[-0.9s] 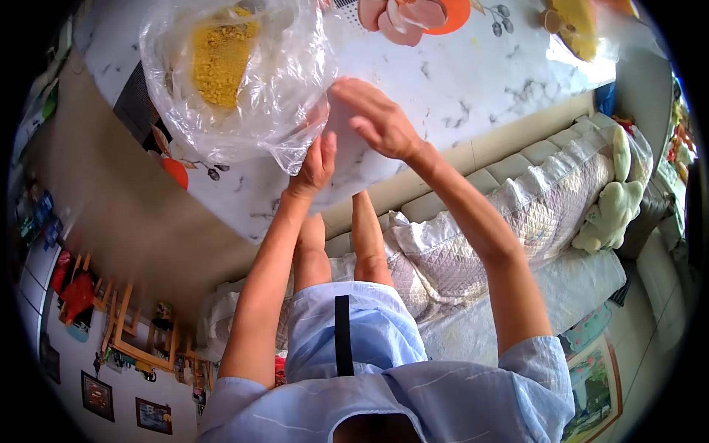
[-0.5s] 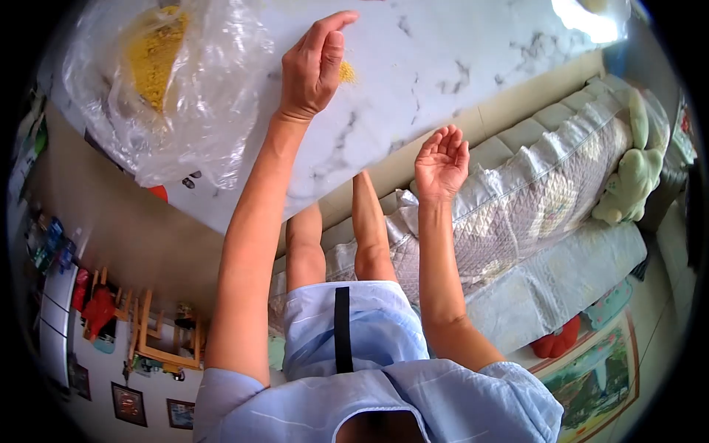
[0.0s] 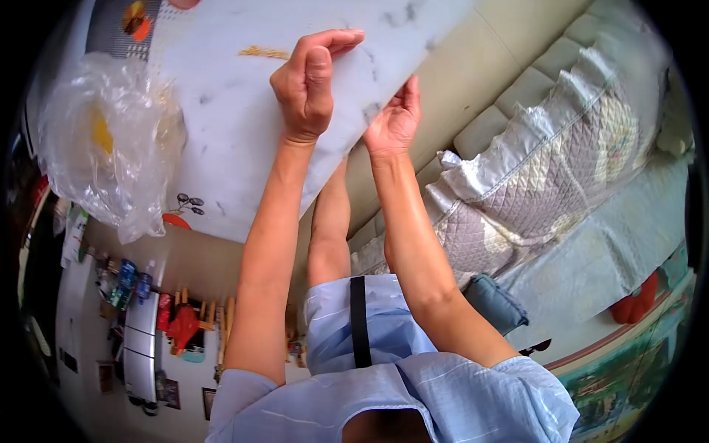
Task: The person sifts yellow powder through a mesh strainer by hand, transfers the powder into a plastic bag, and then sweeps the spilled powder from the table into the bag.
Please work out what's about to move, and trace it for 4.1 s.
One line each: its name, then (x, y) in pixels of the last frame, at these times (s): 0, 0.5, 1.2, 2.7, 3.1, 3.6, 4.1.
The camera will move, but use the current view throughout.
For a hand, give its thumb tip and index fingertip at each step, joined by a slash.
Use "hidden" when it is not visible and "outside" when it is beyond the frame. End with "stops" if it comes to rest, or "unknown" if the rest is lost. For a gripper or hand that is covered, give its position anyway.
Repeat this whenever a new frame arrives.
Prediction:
clear plastic bag of yellow powder: (111, 142) (111, 142) (111, 142) (111, 142) (114, 140) (77, 274) (131, 438)
small patch of loose yellow powder: (269, 53) (318, 59) (380, 100) (62, 323) hidden hidden hidden
left hand: (321, 47)/(347, 36) (392, 88)/(405, 77) (229, 17)/outside (112, 221)/(102, 250) (143, 207)/(175, 182) (93, 306)/(82, 279) outside/(142, 439)

